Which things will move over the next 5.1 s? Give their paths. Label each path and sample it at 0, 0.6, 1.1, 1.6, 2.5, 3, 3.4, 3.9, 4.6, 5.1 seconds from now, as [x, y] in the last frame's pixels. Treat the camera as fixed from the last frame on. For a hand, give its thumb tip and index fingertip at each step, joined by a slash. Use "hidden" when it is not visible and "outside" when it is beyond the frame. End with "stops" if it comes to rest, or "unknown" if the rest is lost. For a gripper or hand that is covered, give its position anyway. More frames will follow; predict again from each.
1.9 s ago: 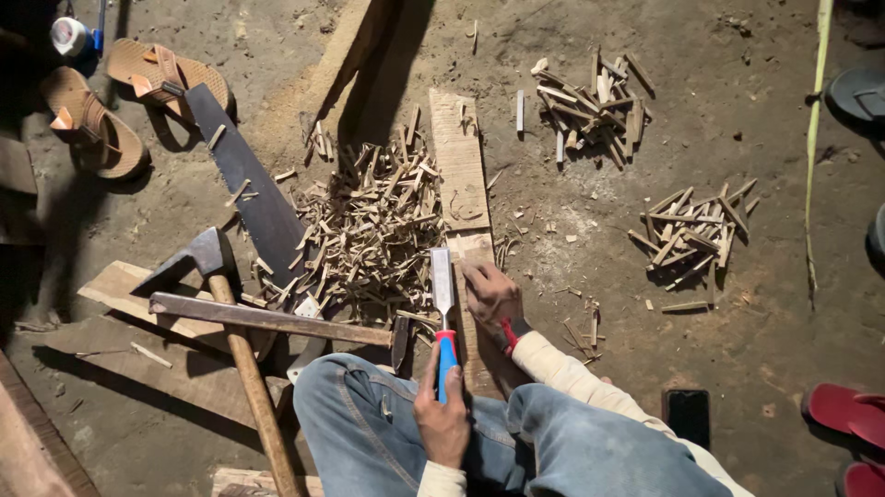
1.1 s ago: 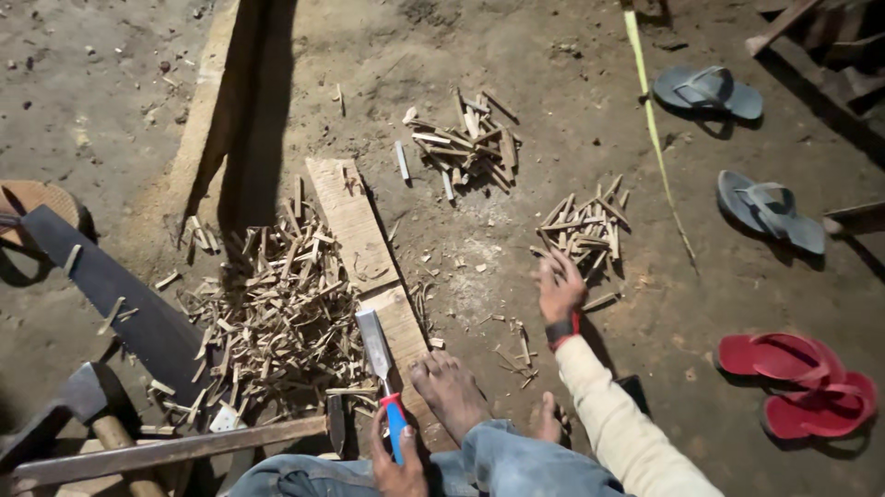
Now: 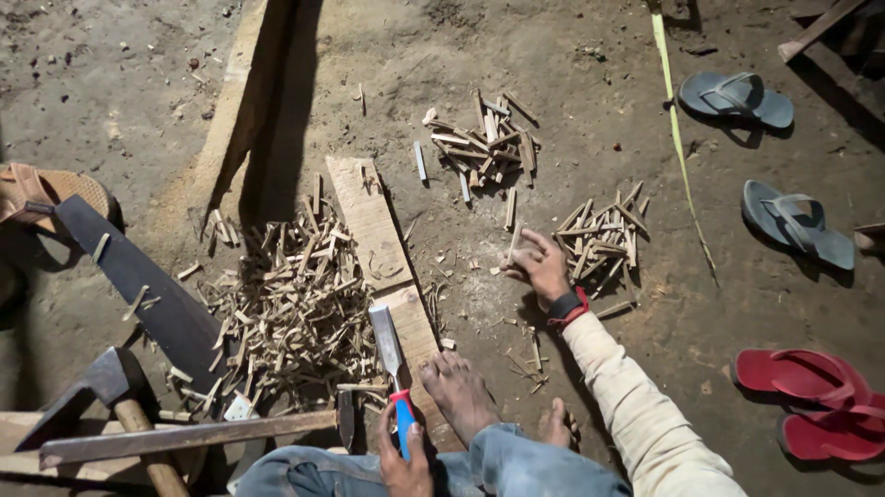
chisel with blue and red handle: [398, 388] [401, 382] [402, 384] [402, 382] [385, 401] [399, 414] [396, 413] [412, 414] stops
thin pale wooden stick: [513, 244] [437, 294] [411, 310] [399, 306] [398, 308] [394, 312] stops
left hand: [413, 426]/[390, 405] [414, 421]/[394, 399] [416, 421]/[396, 399] [417, 420]/[396, 399] [408, 442]/[380, 421] [423, 461]/[393, 435] [421, 460]/[391, 435] [431, 463]/[408, 436] stops
right hand: [513, 248]/[518, 224] [453, 282]/[450, 274] [422, 319]/[434, 319] [406, 325]/[409, 299] [406, 325]/[405, 299] [407, 329]/[400, 308] [405, 328]/[400, 310] [406, 325]/[406, 291] stops

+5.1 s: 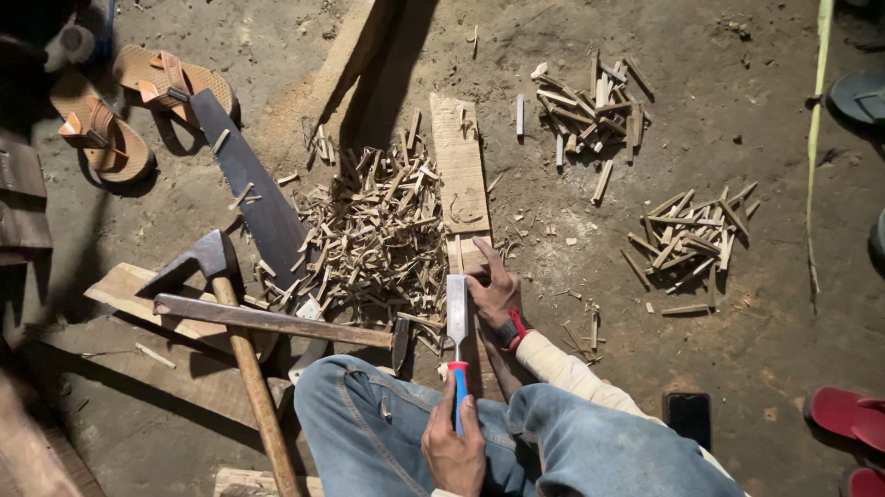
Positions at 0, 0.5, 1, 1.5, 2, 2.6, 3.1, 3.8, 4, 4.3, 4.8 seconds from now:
chisel with blue and red handle: [458, 355] [454, 308] [450, 343] [456, 336] [458, 327] [453, 315] [452, 336] [458, 304] [457, 294] [425, 323] [454, 324]
left hand: [467, 401]/[449, 371] [461, 343]/[446, 322] [460, 393]/[443, 363] [466, 383]/[451, 356] [464, 366]/[453, 344] [460, 355]/[450, 334] [460, 371]/[446, 348] [461, 338]/[455, 325] [460, 328]/[454, 304] [437, 362]/[422, 336] [459, 363]/[445, 336]
right hand: [467, 273]/[480, 237] [463, 276]/[484, 232] [458, 276]/[483, 236] [464, 278]/[485, 237] [464, 279]/[488, 237] [464, 280]/[487, 235] [461, 285]/[488, 240] [465, 279]/[488, 237] [465, 271]/[484, 232] [472, 270]/[472, 255] [468, 277]/[469, 261]

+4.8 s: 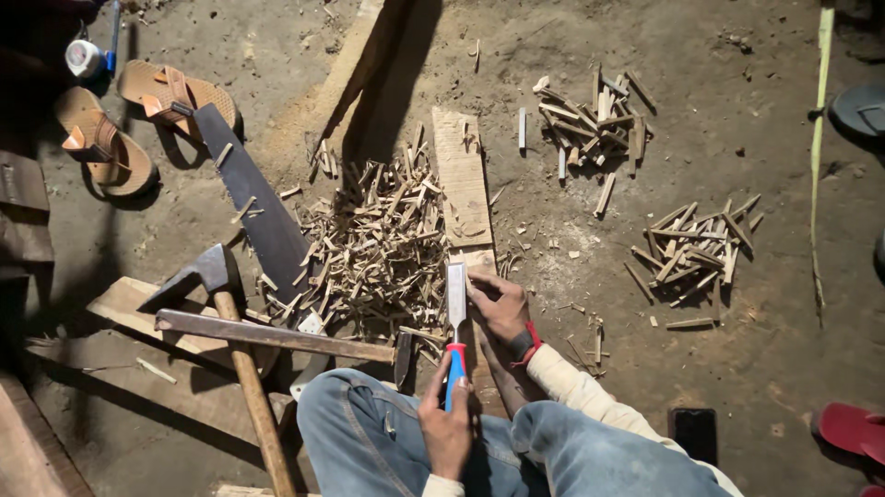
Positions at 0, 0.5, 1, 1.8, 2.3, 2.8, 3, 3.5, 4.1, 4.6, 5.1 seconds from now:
chisel with blue and red handle: [456, 338] [462, 348] [463, 329] [452, 315] [459, 341] [463, 334] [464, 317] [469, 336] [436, 324] [459, 338] [466, 334]
left hand: [462, 378]/[447, 351] [468, 393]/[456, 368] [466, 369]/[455, 343] [456, 358]/[448, 334] [465, 388]/[453, 357] [469, 372]/[458, 348] [466, 351]/[457, 331] [471, 375]/[460, 352] [440, 366]/[431, 340] [466, 380]/[452, 352] [474, 373]/[460, 347]

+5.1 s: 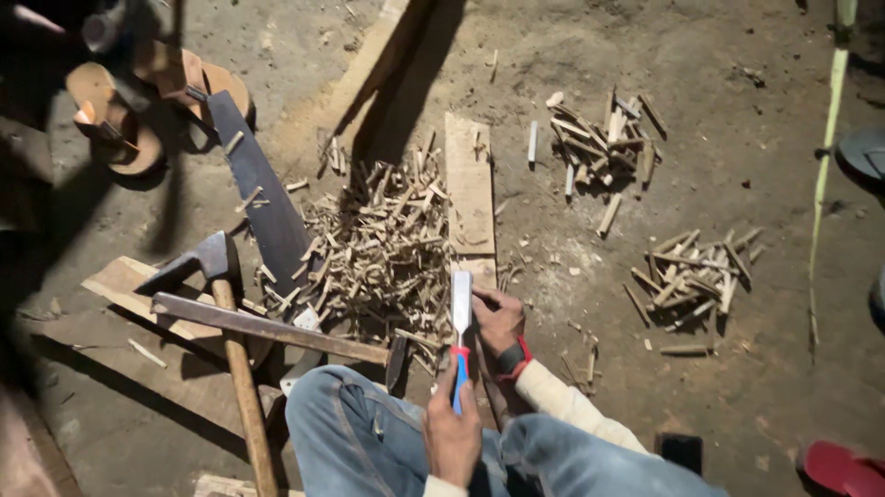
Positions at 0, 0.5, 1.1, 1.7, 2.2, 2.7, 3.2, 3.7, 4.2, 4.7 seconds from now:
chisel with blue and red handle: [460, 342] [455, 345] [446, 346] [448, 348] [454, 345] [439, 343] [439, 344] [439, 344] [437, 353] [459, 380]
small squared wooden stick: [608, 214] [608, 214] [608, 214] [574, 231] [543, 246] [485, 271] [462, 278] stops
left hand: [466, 381]/[453, 355] [458, 386]/[445, 360] [453, 386]/[430, 358] [457, 378]/[432, 350] [463, 386]/[442, 361] [447, 385]/[429, 361] [450, 385]/[428, 363] [448, 385]/[428, 363] [447, 398]/[420, 364] [466, 433]/[449, 397]
right hand: [473, 297]/[474, 286] [469, 298]/[469, 287] [635, 292]/[648, 278] [611, 191]/[633, 165] [554, 240]/[554, 219] [488, 273]/[501, 267] [485, 299]/[472, 279] [481, 292]/[479, 273] [465, 294]/[466, 274] [470, 298]/[481, 264]

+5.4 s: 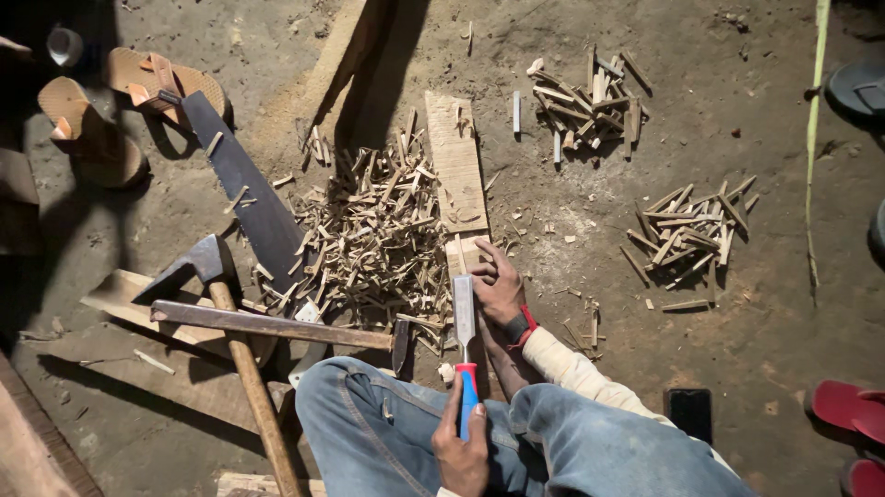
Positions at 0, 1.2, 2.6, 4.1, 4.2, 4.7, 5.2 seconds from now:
chisel with blue and red handle: [465, 356] [459, 306] [461, 330] [458, 316] [460, 318] [462, 310] [462, 318]
left hand: [476, 406]/[458, 374] [467, 340]/[450, 315] [468, 370]/[457, 351] [465, 356]/[453, 335] [466, 357]/[453, 338] [468, 349]/[460, 331] [468, 346]/[456, 323]

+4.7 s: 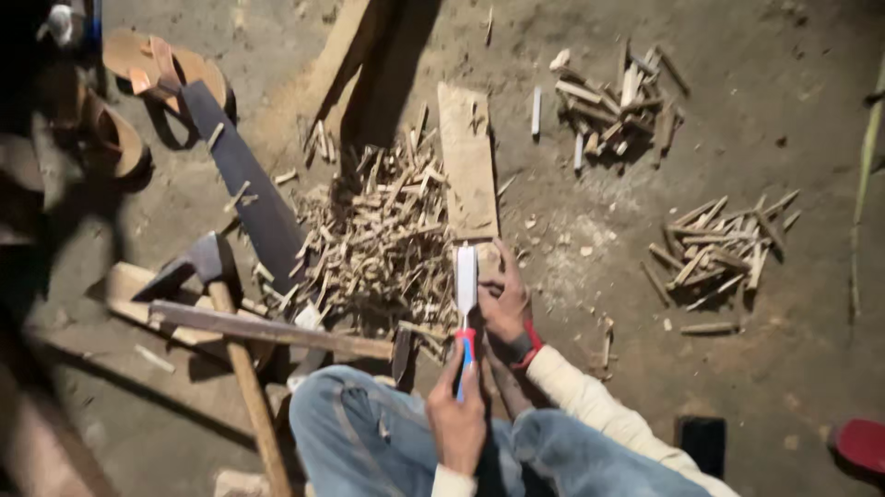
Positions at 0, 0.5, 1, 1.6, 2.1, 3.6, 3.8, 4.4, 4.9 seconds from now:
chisel with blue and red handle: [466, 324] [466, 334] [420, 335] [458, 341] [461, 349] [429, 330] [450, 338] [466, 356] [463, 327]
left hand: [471, 367]/[463, 346] [470, 365]/[459, 339] [430, 387]/[415, 356] [462, 387]/[450, 359] [469, 394]/[455, 368] [442, 377]/[423, 344] [460, 383]/[446, 349] [468, 398]/[457, 367] [464, 368]/[454, 341]
right hand: [477, 285]/[502, 242] [474, 280]/[497, 239] [478, 277]/[478, 264] [476, 285]/[490, 256] [477, 283]/[494, 255] [474, 274]/[478, 252] [480, 272]/[477, 259] [474, 277]/[465, 270] [475, 274]/[469, 266]

